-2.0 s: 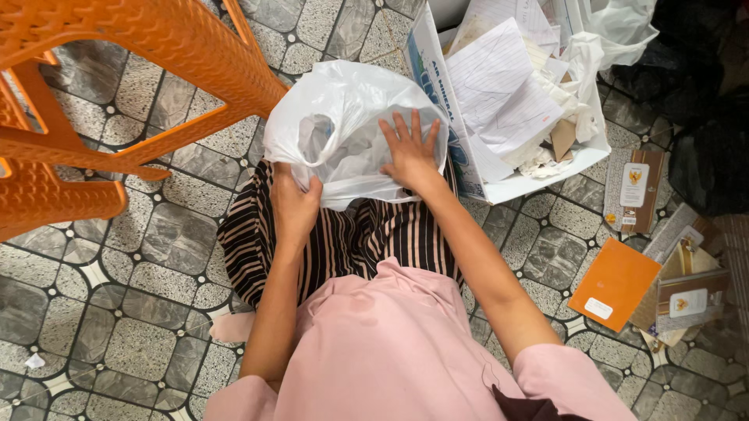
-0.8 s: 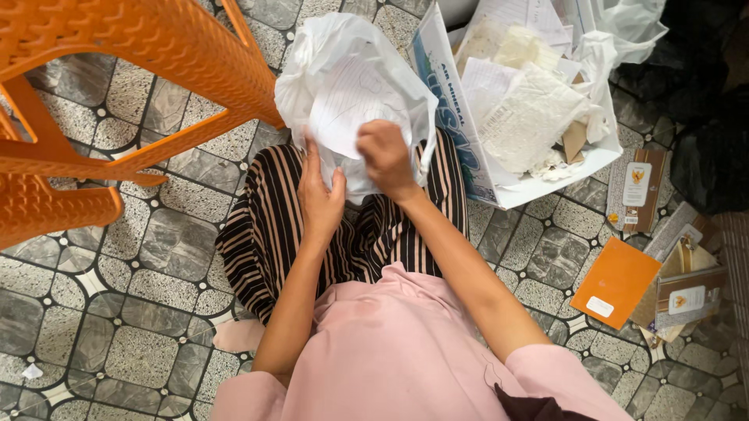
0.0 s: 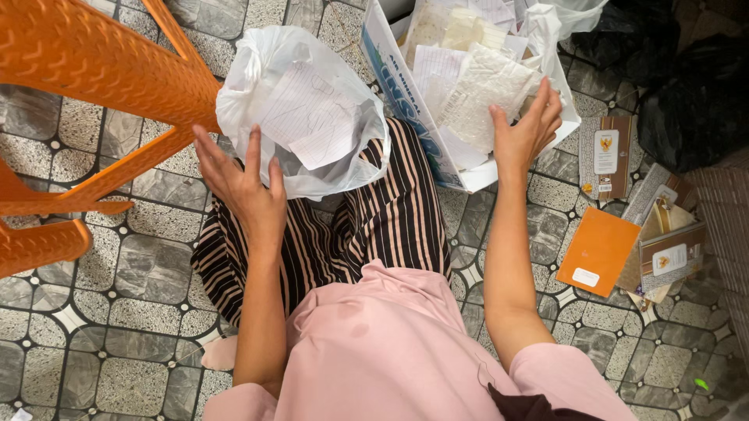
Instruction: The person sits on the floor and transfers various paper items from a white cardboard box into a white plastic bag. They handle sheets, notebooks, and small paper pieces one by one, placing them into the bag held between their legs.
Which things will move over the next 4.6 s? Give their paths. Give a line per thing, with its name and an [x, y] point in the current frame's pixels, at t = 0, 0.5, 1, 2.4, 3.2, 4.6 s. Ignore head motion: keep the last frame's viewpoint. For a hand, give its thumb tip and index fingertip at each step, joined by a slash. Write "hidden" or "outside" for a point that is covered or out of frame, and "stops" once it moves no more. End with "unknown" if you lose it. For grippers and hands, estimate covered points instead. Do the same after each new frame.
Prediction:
white plastic bag: [302, 113] [305, 116] [308, 115] [277, 121] [282, 113] [278, 108]
wrinkled off-white paper: [486, 96] [518, 76] [308, 102] [305, 137] hidden hidden
lined sheet with red edge: [435, 72] [435, 72] [435, 72] [487, 58] [299, 131] [333, 120]
stained cream paper: hidden hidden hidden [449, 60] [449, 60] [279, 122]
left hand: [274, 161]/[256, 128] [292, 173]/[267, 143] [297, 167]/[260, 136] [286, 175]/[241, 138] [280, 177]/[227, 145] [282, 183]/[245, 150]
right hand: [492, 109]/[539, 80] [549, 71]/[556, 70] [337, 137]/[346, 130] [502, 77]/[502, 71] [304, 167]/[299, 154] [307, 167]/[292, 150]

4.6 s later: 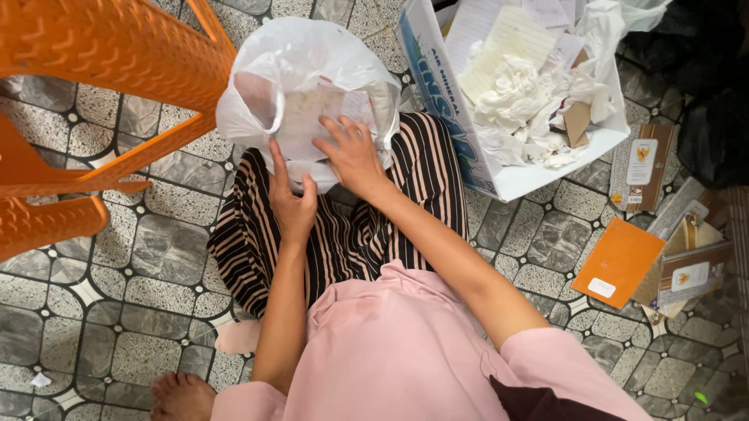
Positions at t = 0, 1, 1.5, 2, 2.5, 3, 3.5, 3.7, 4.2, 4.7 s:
white plastic bag: [308, 99] [358, 93] [411, 91] [369, 94] [366, 98] [383, 93] [391, 130] [392, 137] [401, 105] [374, 101]
stained cream paper: [310, 117] [416, 84] [416, 84] [416, 84] hidden hidden hidden hidden hidden hidden
crumpled tissue wad: [515, 84] [515, 84] [567, 116] [342, 92] stops
cream lined notepad page: hidden hidden [507, 116] [507, 116] [507, 116] [507, 116] [507, 116] [507, 116] [503, 117] [456, 101]
left hand: [306, 176]/[272, 142] [365, 145]/[338, 90] [406, 140]/[394, 81] [338, 160]/[328, 107] [303, 96]/[306, 95] [297, 112]/[301, 46] [324, 163]/[307, 96] [330, 164]/[318, 100] [341, 153]/[344, 122] [353, 135]/[330, 87]
right hand: [332, 161]/[318, 143] [489, 146]/[536, 114] [559, 128]/[569, 123] [404, 112]/[418, 87] [465, 121]/[458, 106] [468, 177]/[456, 161] [500, 164]/[488, 155] [481, 176]/[477, 161] [516, 130]/[542, 119] [470, 138]/[481, 138]

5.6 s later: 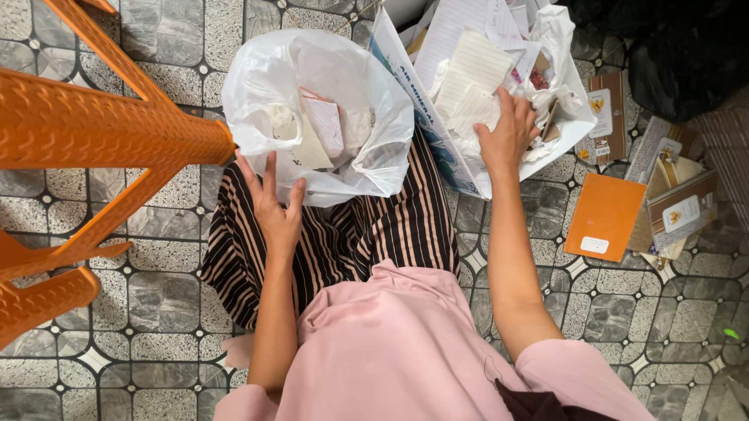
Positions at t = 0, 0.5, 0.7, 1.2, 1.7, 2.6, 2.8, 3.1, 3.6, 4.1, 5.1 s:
white plastic bag: [317, 117] [326, 113] [317, 108] [318, 121] [316, 121] [302, 118] [309, 116] [297, 121] [300, 116] [300, 118] [320, 123]
small cream notepad page: [473, 112] [491, 115] [338, 111] [314, 118] [314, 118] hidden hidden hidden hidden hidden hidden
cream lined paper sheet: [477, 64] [477, 64] [477, 64] [477, 64] [469, 85] [294, 126] [307, 140] stops
small white paper with blue mark: hidden hidden hidden hidden hidden [463, 121] [463, 121] [463, 121] [443, 108] [297, 134] [313, 131]
left hand: [302, 181]/[272, 152] [293, 161]/[271, 150] [304, 166]/[267, 140] [299, 173]/[250, 140] [296, 168]/[256, 148] [276, 168]/[215, 137] [286, 175]/[235, 147] [296, 182]/[251, 156] [288, 182]/[249, 159] [286, 182]/[243, 158] [271, 167]/[244, 132]
right hand: [476, 126]/[499, 92] [502, 111]/[510, 105] [361, 135]/[356, 129] [389, 137]/[384, 123] [483, 89]/[494, 88] [324, 168]/[319, 151] [341, 152]/[335, 140] [472, 118]/[493, 94] [444, 128]/[453, 130] [316, 170]/[306, 139] [493, 118]/[503, 98]

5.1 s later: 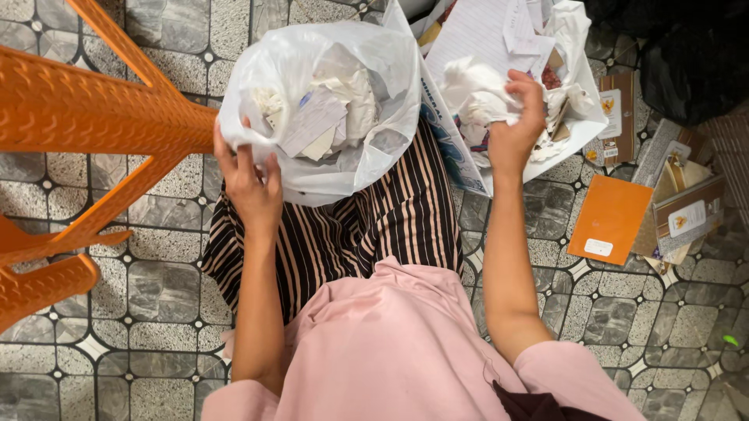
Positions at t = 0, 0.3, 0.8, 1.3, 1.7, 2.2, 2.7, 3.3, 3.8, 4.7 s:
white plastic bag: [320, 111] [312, 94] [307, 99] [313, 104] [317, 107] [303, 86] [313, 93] [305, 81] [305, 93] [304, 95]
small white paper with blue mark: [312, 119] [310, 124] [306, 133] [318, 126] [318, 126] hidden hidden hidden hidden hidden
large crumpled white tissue: [480, 94] [299, 122] [280, 68] stops
large white lined sheet: [482, 37] [482, 37] [482, 37] [482, 37] [488, 44] [302, 105] [321, 111] stops
long twisted white tissue: hidden [501, 105] [501, 105] [501, 105] [501, 105] [501, 105] [501, 105] [497, 116] [424, 79] [292, 129]
left hand: [269, 156]/[241, 118] [275, 148]/[213, 97] [275, 146]/[213, 110] [314, 179]/[273, 141] [311, 178]/[259, 148] [307, 159]/[248, 112] [297, 172]/[245, 144] [321, 179]/[264, 128] [306, 157]/[254, 115] [313, 176]/[272, 135]
right hand: [496, 109]/[506, 89] [337, 136]/[340, 130] [317, 145]/[303, 114] [507, 76]/[555, 38] [535, 54]/[538, 49] [307, 154]/[307, 145] [347, 142]/[338, 124] [492, 133]/[510, 108] [451, 79]/[463, 62] [463, 128]/[465, 115]

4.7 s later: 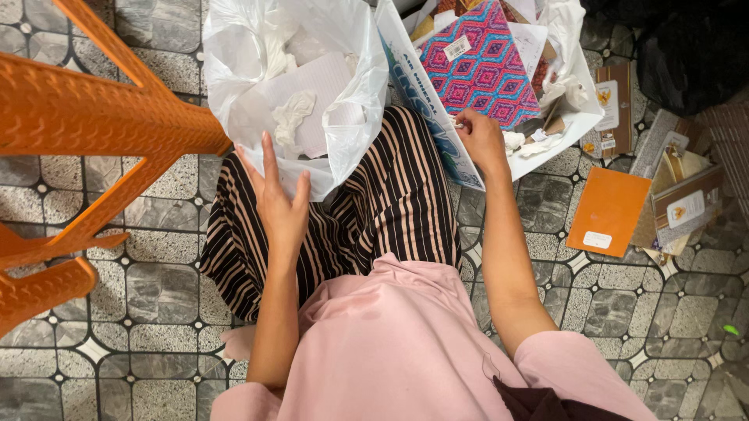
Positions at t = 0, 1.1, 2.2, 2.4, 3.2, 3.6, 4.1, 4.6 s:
white plastic bag: [296, 94] [264, 105] [283, 108] [291, 105] [283, 97] [275, 98] [287, 100] [276, 86]
small crumpled white tissue: [459, 123] [296, 125] [296, 125] [296, 125] [296, 125] [296, 125] [296, 125] hidden
crumpled white tissue piece: [514, 140] [514, 140] [453, 92] [324, 101] [272, 100] [272, 100] [272, 100] hidden
pink and blue patterned notebook: [480, 68] [480, 68] [480, 68] [480, 68] [479, 76] [482, 80] [501, 12] [299, 103]
left hand: [306, 175]/[263, 133] [268, 170]/[215, 121] [285, 168]/[249, 118] [291, 170]/[250, 120] [288, 163]/[245, 125] [272, 154]/[225, 119] [274, 155]/[226, 110] [248, 160]/[181, 122]
right hand: [460, 126]/[461, 113] [358, 192]/[352, 183] [471, 105]/[489, 99] [344, 112]/[345, 97] [499, 104]/[540, 68] [509, 110]/[527, 93] [508, 69]/[519, 51] [345, 118]/[340, 63]

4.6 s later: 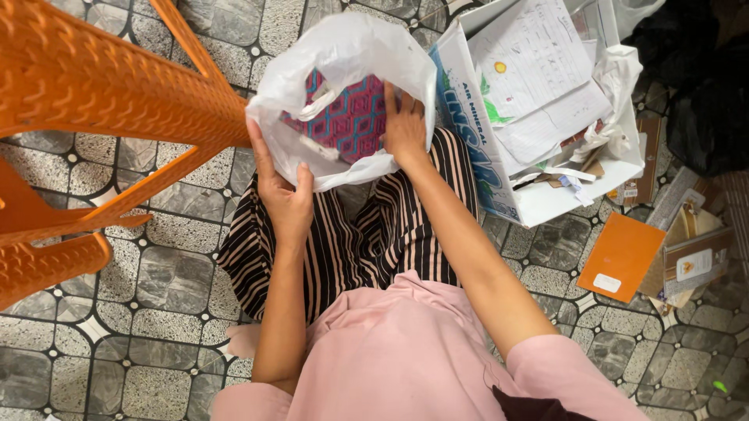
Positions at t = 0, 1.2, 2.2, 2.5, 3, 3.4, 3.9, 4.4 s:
white plastic bag: [342, 102] [359, 92] [338, 106] [350, 107] [344, 112] stops
white sheet with colored drawing: [527, 61] [402, 89] [336, 118] [353, 123] [353, 123] [353, 123] hidden hidden
creased white paper sheet: [556, 123] [556, 123] [556, 123] [556, 123] [533, 116] [550, 91] [340, 125] [355, 131]
left hand: [301, 167]/[247, 123] [342, 171]/[311, 130] [319, 182]/[285, 128] [331, 186]/[286, 148] [322, 186]/[271, 161] [318, 187]/[290, 155] [316, 189]/[281, 154] [326, 185]/[290, 151]
right hand: [384, 136]/[390, 84] [402, 147]/[410, 140] [344, 166]/[346, 157] [437, 122]/[435, 109] [567, 120]/[578, 117] [517, 136]/[522, 137] [325, 170]/[324, 139] [527, 130]/[544, 111]

